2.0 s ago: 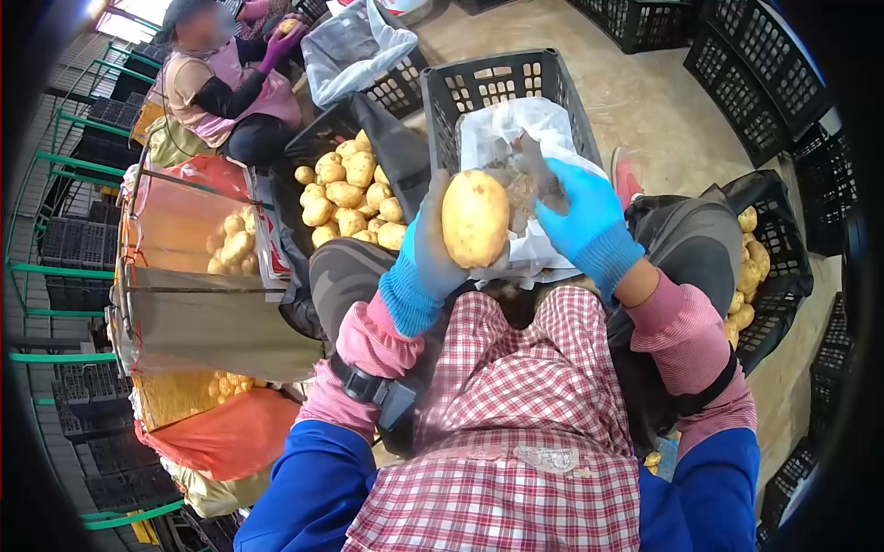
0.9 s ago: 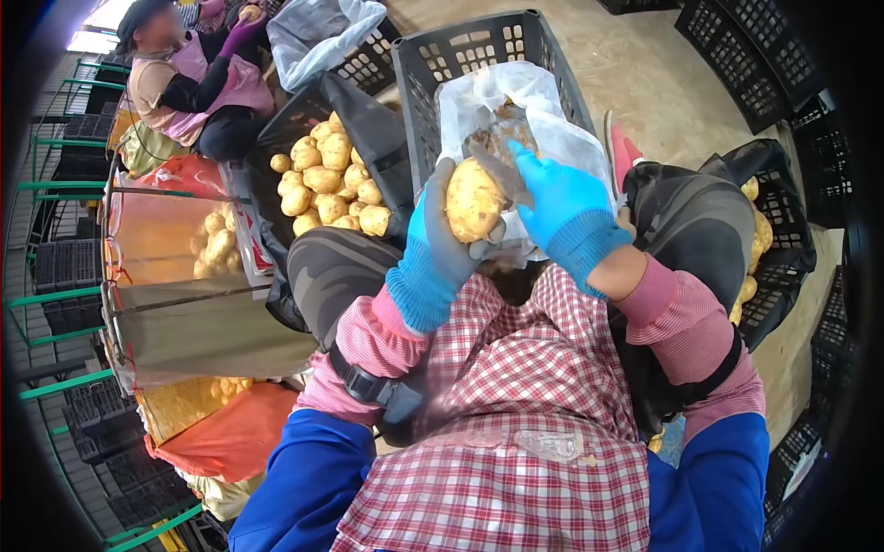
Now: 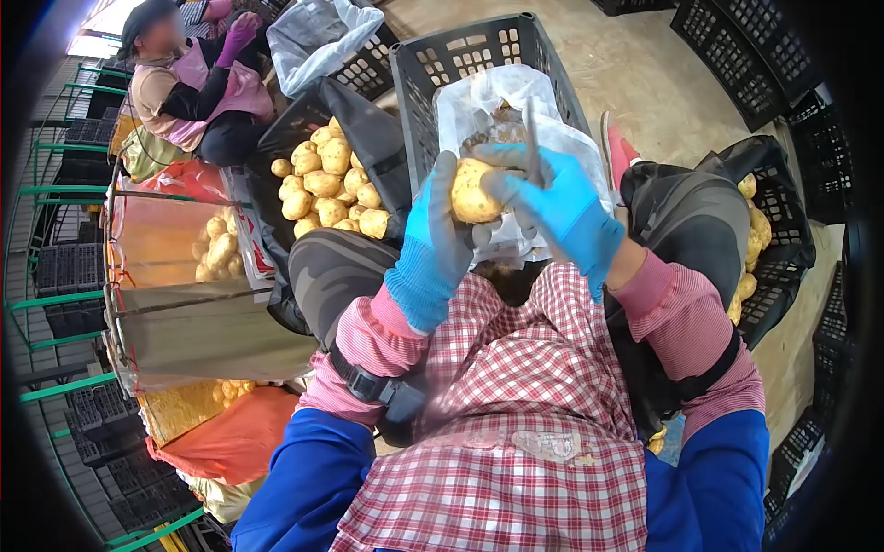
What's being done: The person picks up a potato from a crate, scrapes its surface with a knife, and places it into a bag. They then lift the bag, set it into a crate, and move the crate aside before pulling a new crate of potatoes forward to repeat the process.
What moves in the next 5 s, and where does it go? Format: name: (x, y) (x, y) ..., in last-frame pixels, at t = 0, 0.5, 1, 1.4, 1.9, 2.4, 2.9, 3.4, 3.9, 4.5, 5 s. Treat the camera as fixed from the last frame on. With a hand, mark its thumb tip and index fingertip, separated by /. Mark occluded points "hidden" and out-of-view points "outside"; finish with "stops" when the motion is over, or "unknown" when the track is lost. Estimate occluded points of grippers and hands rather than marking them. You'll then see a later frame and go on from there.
wooden-handled knife: (537, 186) (557, 191) (541, 177) (537, 182) (568, 217) (630, 128) (637, 82) (557, 193) (531, 260) (526, 238) (544, 259)
oblong yellow potato: (477, 190) (493, 196) (492, 184) (479, 191) (290, 181) hidden hidden hidden hidden hidden hidden
oval yellow potato: hidden hidden hidden hidden hidden hidden hidden (442, 171) (451, 219) (455, 211) (257, 349)
left hand: (436, 156)/(481, 166) (451, 165)/(507, 184) (461, 170)/(495, 176) (465, 186)/(471, 172) (246, 202)/(287, 166) (244, 95)/(262, 77) (545, 156)/(533, 151) (404, 150)/(451, 157) (464, 258)/(426, 179) (481, 255)/(432, 167) (264, 368)/(249, 344)
right hand: (490, 181)/(488, 162) (515, 158)/(506, 155) (500, 166)/(505, 144) (493, 170)/(492, 153) (527, 169)/(526, 165) (596, 73)/(578, 72) (621, 41)/(608, 60) (510, 140)/(498, 144) (499, 216)/(471, 190) (482, 235)/(471, 164) (505, 213)/(498, 178)

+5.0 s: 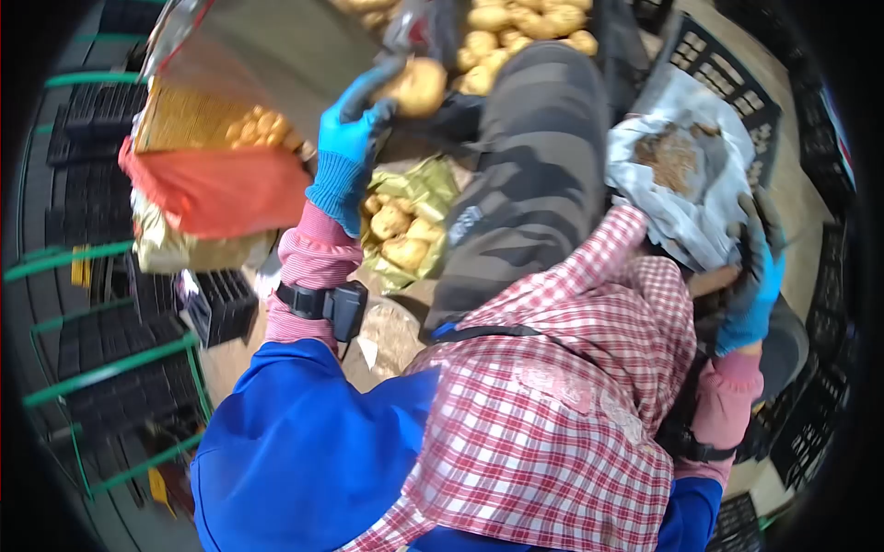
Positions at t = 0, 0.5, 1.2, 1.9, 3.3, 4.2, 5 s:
wooden-handled knife: (739, 270) (797, 277) (827, 229) (811, 237) (814, 272) (783, 258) (780, 261)
large round yellow potato: hidden hidden hidden (774, 182) (785, 214) (772, 203) (763, 205)
left hand: (402, 112)/(403, 75) (446, 50)/(449, 20) (708, 144)/(708, 127) (781, 163)/(780, 175) (763, 261)/(783, 166) (783, 179)/(776, 166) (767, 159)/(760, 166)
right hand: (755, 221)/(755, 194) (816, 232)/(811, 212) (836, 231)/(821, 222) (804, 224)/(803, 205) (812, 237)/(806, 205) (779, 237)/(778, 189) (778, 237)/(774, 190)

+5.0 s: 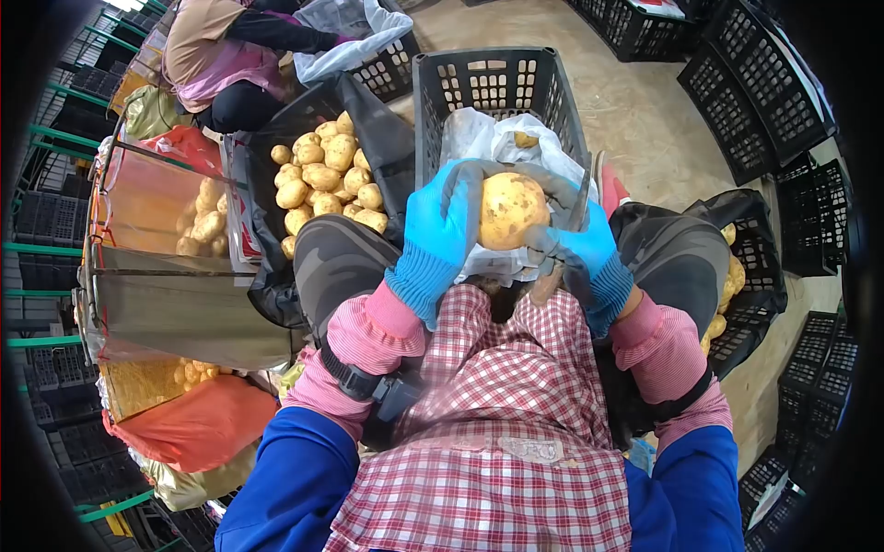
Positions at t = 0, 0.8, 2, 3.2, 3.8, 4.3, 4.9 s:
wooden-handled knife: (569, 235) (572, 235) (581, 233) (591, 236) (591, 234) (607, 222) (581, 239)
large round yellow potato: (510, 211) (506, 205) (523, 191) (512, 209) (517, 203) (545, 208) (527, 193)
left hand: (477, 173)/(492, 173) (471, 176)/(492, 163) (537, 249)/(503, 135) (468, 172)/(484, 168) (490, 180)/(501, 172) (542, 251)/(523, 165) (548, 256)/(500, 137)
right hand: (532, 233)/(524, 175) (538, 224)/(528, 170) (565, 186)/(538, 153) (527, 251)/(538, 166) (531, 239)/(543, 163) (594, 173)/(563, 167) (579, 190)/(542, 172)

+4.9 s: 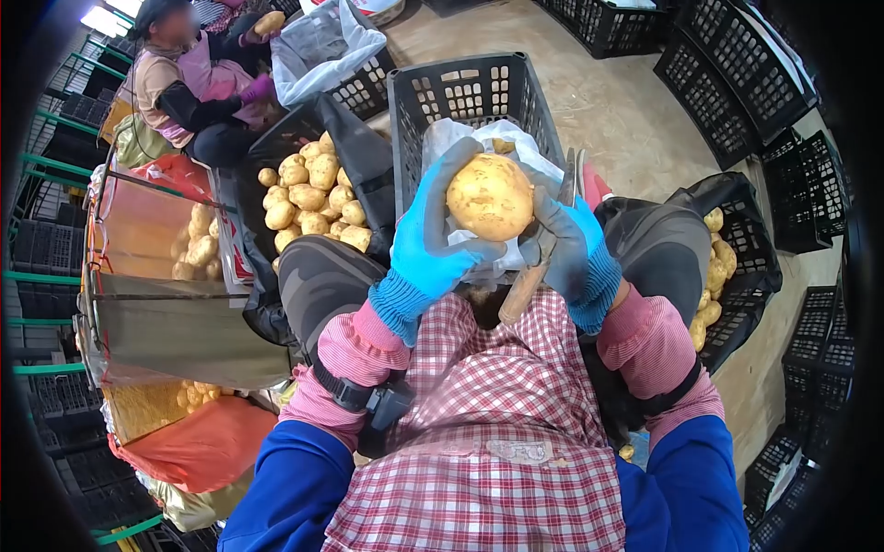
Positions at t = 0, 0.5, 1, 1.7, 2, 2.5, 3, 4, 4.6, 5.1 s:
wooden-handled knife: (550, 237) (560, 225) (564, 231) (542, 223) (551, 234) (555, 233) (561, 232) (541, 224) (497, 307) (568, 160)
large round yellow potato: (490, 197) (495, 190) (473, 203) (474, 214) (489, 220) (476, 199) (474, 204) (468, 211) (330, 239) hidden
white sack: (481, 166) (481, 166) (481, 166) (481, 166) (481, 166) (481, 166) (481, 166) (481, 166) (481, 166) (500, 204)
left hand: (510, 256)/(461, 146) (505, 245)/(469, 146) (430, 172)/(467, 166) (481, 224)/(472, 192) (470, 215)/(469, 179) (490, 253)/(448, 150) (470, 244)/(454, 168) (485, 242)/(455, 174) (314, 234)/(319, 235) (508, 169)/(503, 165)
right hand: (542, 189)/(508, 175) (523, 209)/(520, 156) (511, 217)/(511, 180) (503, 203)/(501, 182) (523, 183)/(512, 187) (512, 227)/(507, 158) (509, 243)/(506, 159) (514, 215)/(506, 169) (492, 319)/(494, 301) (555, 137)/(545, 163)

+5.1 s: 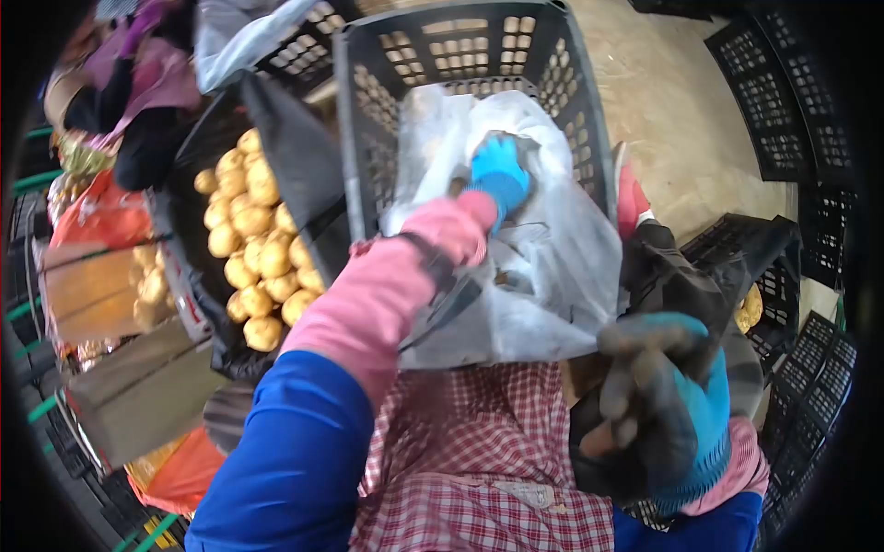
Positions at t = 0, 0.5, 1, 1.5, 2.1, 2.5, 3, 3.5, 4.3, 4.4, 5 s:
wooden-handled knife: (649, 418) (582, 426) (526, 428) (530, 397) (543, 389) (539, 430) (541, 406) (531, 404) (532, 398) (542, 374) (549, 445)
yellow potato with dark patches: hidden hidden (378, 454) (445, 433) (445, 424) (458, 466) (465, 429) (454, 429) (447, 405) (447, 411) (410, 439)
white sack: (508, 241) (521, 247) (473, 375) stops
left hand: (520, 170)/(513, 160) (544, 132)/(546, 103) (408, 452)/(359, 446) (461, 432)/(438, 420) (469, 428)/(436, 402) (499, 501)/(453, 405) (494, 441)/(450, 402) (483, 441)/(443, 400) (468, 421)/(442, 374) (468, 426)/(440, 379) (459, 477)/(376, 384)
right hand: (653, 372)/(609, 343) (710, 383)/(691, 308) (495, 432)/(502, 400) (506, 388)/(504, 358) (512, 390)/(512, 354) (507, 428)/(514, 402) (519, 407)/(524, 385) (514, 400)/(510, 371) (496, 391)/(506, 343) (500, 384)/(517, 330) (493, 442)/(511, 407)

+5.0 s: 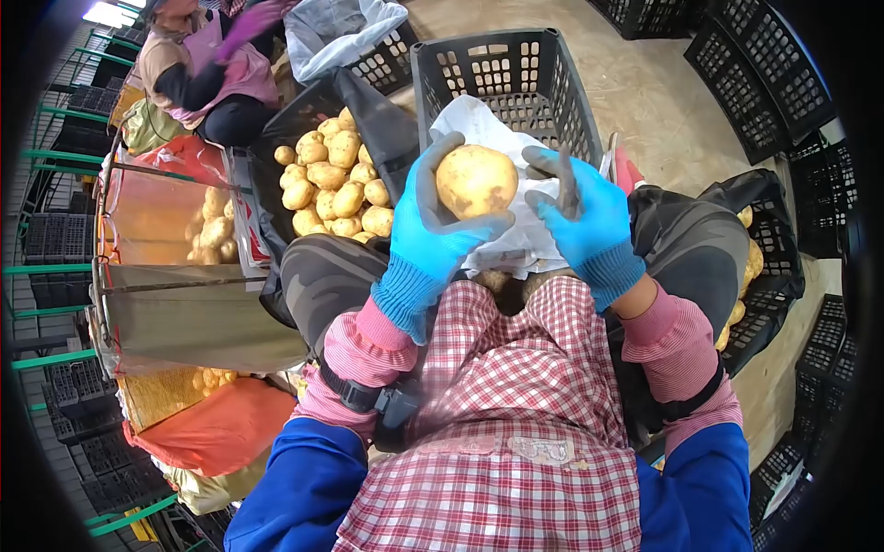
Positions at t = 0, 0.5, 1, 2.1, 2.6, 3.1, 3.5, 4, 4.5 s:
wooden-handled knife: (568, 193) (575, 209) (556, 233) (570, 201) (571, 219) (572, 233) (560, 256) (577, 217) (654, 126)
yellow potato with dark patches: (477, 184) (499, 197) (489, 208) (482, 194) (506, 203) (503, 204) (509, 226) hidden hidden
left hand: (511, 229)/(459, 142) (528, 229)/(481, 161) (521, 244)/(470, 166) (516, 232)/(473, 150) (528, 242)/(501, 160) (531, 260)/(488, 151) (531, 260)/(488, 180) (292, 206)/(303, 197) (527, 93)/(527, 88)
right hand: (531, 205)/(533, 143) (554, 207)/(551, 155) (519, 239)/(527, 175) (535, 200)/(527, 145) (554, 211)/(538, 165) (549, 182)/(515, 161) (528, 206)/(517, 184) (552, 184)/(536, 175) (644, 115)/(632, 127)

